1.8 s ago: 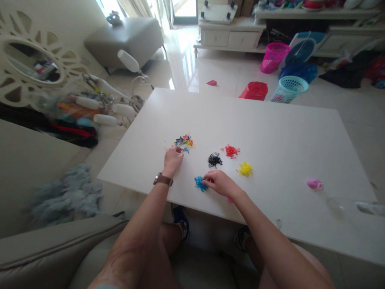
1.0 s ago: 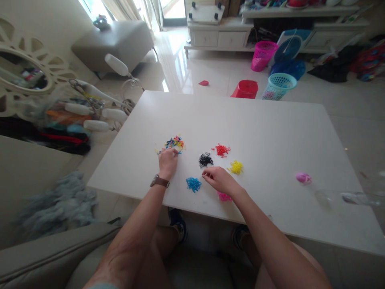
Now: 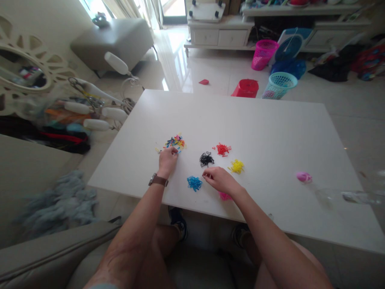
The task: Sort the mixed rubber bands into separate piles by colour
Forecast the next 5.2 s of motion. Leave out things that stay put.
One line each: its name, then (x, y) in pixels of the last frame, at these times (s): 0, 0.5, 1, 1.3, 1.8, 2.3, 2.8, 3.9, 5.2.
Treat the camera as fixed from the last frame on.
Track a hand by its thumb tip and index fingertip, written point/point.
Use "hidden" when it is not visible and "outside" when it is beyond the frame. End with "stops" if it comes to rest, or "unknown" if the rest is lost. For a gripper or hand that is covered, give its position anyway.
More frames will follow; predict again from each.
yellow rubber band: hidden hidden (201, 158) (206, 163) (209, 162) (236, 159) hidden hidden hidden
blue rubber band: hidden hidden (200, 158) (204, 163) (207, 162) (206, 161) (206, 161) (196, 180) hidden
left hand: (177, 154)/(178, 153) (177, 153)/(176, 151) (204, 159)/(200, 156) (207, 164)/(203, 160) (211, 165)/(207, 161) (209, 159)/(207, 161) (209, 162)/(207, 160) (167, 148)/(169, 145) (169, 152)/(170, 153)
right hand: (205, 177)/(204, 181) (206, 178)/(204, 182) (210, 161)/(210, 160) (206, 164)/(205, 163) (208, 162)/(209, 162) (238, 158)/(237, 157) (238, 159)/(237, 158) (198, 182)/(196, 183) (213, 173)/(210, 175)

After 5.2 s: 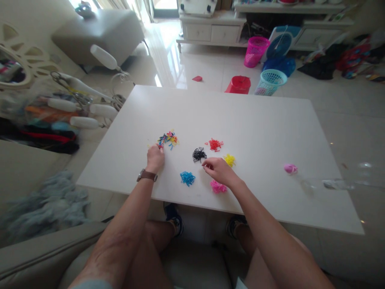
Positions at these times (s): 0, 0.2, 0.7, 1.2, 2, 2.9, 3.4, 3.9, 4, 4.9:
yellow rubber band: hidden (161, 147) (191, 155) (222, 152) (234, 156) hidden hidden hidden hidden hidden
left hand: (162, 148)/(162, 149) (161, 148)/(161, 148) (194, 155)/(187, 154) (208, 161)/(202, 159) (185, 165)/(187, 166) (183, 173)/(186, 175) (170, 158)/(172, 160) (163, 149)/(165, 147) (163, 148)/(164, 149) (176, 144)/(173, 145)
right hand: (205, 167)/(202, 169) (210, 167)/(206, 169) (212, 161)/(210, 160) (223, 151)/(223, 152) (236, 155)/(235, 156) (225, 154)/(223, 152) (225, 156)/(222, 156) (226, 156)/(224, 157) (226, 156)/(225, 157) (220, 158)/(218, 160)

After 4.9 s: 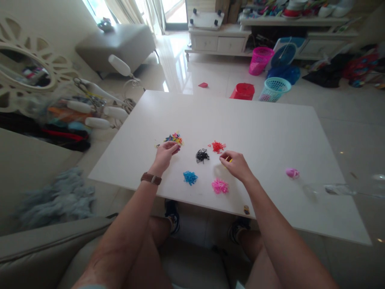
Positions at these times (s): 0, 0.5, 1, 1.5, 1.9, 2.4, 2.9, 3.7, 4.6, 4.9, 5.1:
small bunch of mixed rubber bands: (179, 146) (205, 156) (194, 152) (194, 154) (203, 159) (209, 165) (213, 169) (211, 169) hidden hidden hidden
pink rubber band: hidden hidden hidden hidden (207, 158) (222, 180) hidden hidden hidden hidden hidden
left hand: (180, 144)/(177, 145) (207, 157)/(204, 156) (193, 149)/(192, 150) (195, 153)/(193, 152) (202, 158)/(199, 158) (209, 162)/(210, 163) (213, 167)/(213, 165) (211, 170)/(210, 164) (185, 169)/(190, 164) (184, 169)/(189, 164) (172, 154)/(174, 151)
right hand: (221, 159)/(220, 161) (207, 160)/(206, 157) (205, 155)/(203, 154) (196, 151)/(197, 151) (205, 157)/(208, 155) (224, 182)/(223, 181) (216, 167)/(215, 168) (228, 186)/(228, 187) (226, 176)/(227, 176) stops

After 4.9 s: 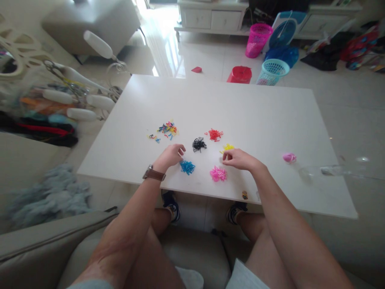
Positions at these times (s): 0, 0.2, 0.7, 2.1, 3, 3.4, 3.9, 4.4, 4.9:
blue rubber band: hidden hidden hidden (203, 149) (202, 149) (190, 161) hidden hidden hidden
red rubber band: hidden hidden hidden hidden hidden (187, 141) (185, 146) (206, 145) (220, 136)
left hand: (181, 158)/(185, 154) (167, 143)/(168, 140) (157, 141)/(158, 142) (204, 151)/(200, 148) (203, 150)/(197, 147) (189, 142)/(188, 141) (187, 148)/(187, 144) (194, 152)/(194, 148) (181, 148)/(182, 144)
right hand: (225, 163)/(225, 163) (225, 162)/(225, 162) (223, 161)/(223, 162) (204, 150)/(205, 153) (203, 150)/(205, 153) (190, 161)/(192, 163) (191, 149)/(190, 147) (206, 145)/(206, 146) (220, 132)/(219, 135)

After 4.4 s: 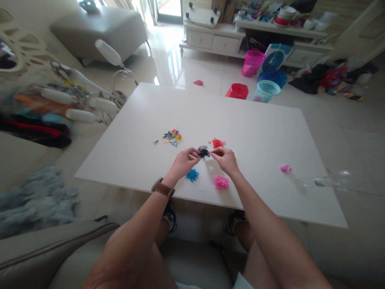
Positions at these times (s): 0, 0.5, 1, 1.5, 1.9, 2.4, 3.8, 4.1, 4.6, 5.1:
red rubber band: (211, 153) (222, 145) hidden hidden hidden hidden hidden hidden hidden hidden
black rubber band: (156, 142) (156, 142) (168, 142) (182, 143) (212, 155) (209, 154) (193, 146) (193, 151) (195, 152) hidden
left hand: (200, 159)/(200, 156) (186, 155)/(186, 151) (163, 149)/(159, 141) (184, 144)/(183, 143) (217, 158)/(213, 158) (211, 154)/(205, 156) (195, 147)/(192, 148) (193, 151)/(193, 152) (192, 151)/(195, 151) (171, 146)/(171, 143)
right hand: (211, 153)/(210, 154) (223, 141)/(221, 144) (229, 143)/(228, 147) (230, 145)/(229, 149) (214, 155)/(212, 155) (207, 156)/(206, 156) (236, 156)/(234, 153) (233, 155)/(231, 154) stops

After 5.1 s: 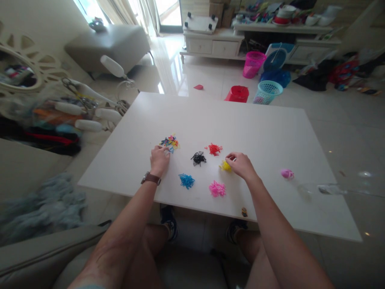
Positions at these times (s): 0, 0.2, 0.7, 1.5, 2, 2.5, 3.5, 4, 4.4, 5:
red rubber band: hidden hidden hidden (202, 159) (205, 160) (206, 160) (215, 150) hidden hidden hidden
blue rubber band: hidden hidden hidden (201, 159) (201, 159) (205, 160) (201, 161) (196, 158) (195, 170) hidden
left hand: (169, 153)/(169, 149) (168, 153)/(168, 148) (167, 152)/(169, 153) (202, 157)/(200, 158) (200, 157)/(195, 157) (206, 162)/(205, 160) (204, 162)/(197, 159) (199, 162)/(197, 158) (174, 153)/(174, 150) (168, 153)/(168, 145)
right hand: (227, 160)/(226, 160) (228, 160)/(226, 161) (228, 160)/(226, 161) (202, 161)/(202, 160) (208, 161)/(207, 162) (208, 161)/(207, 163) (216, 150)/(215, 151) (196, 160)/(196, 159) (195, 173)/(194, 173) (194, 176)/(192, 174)

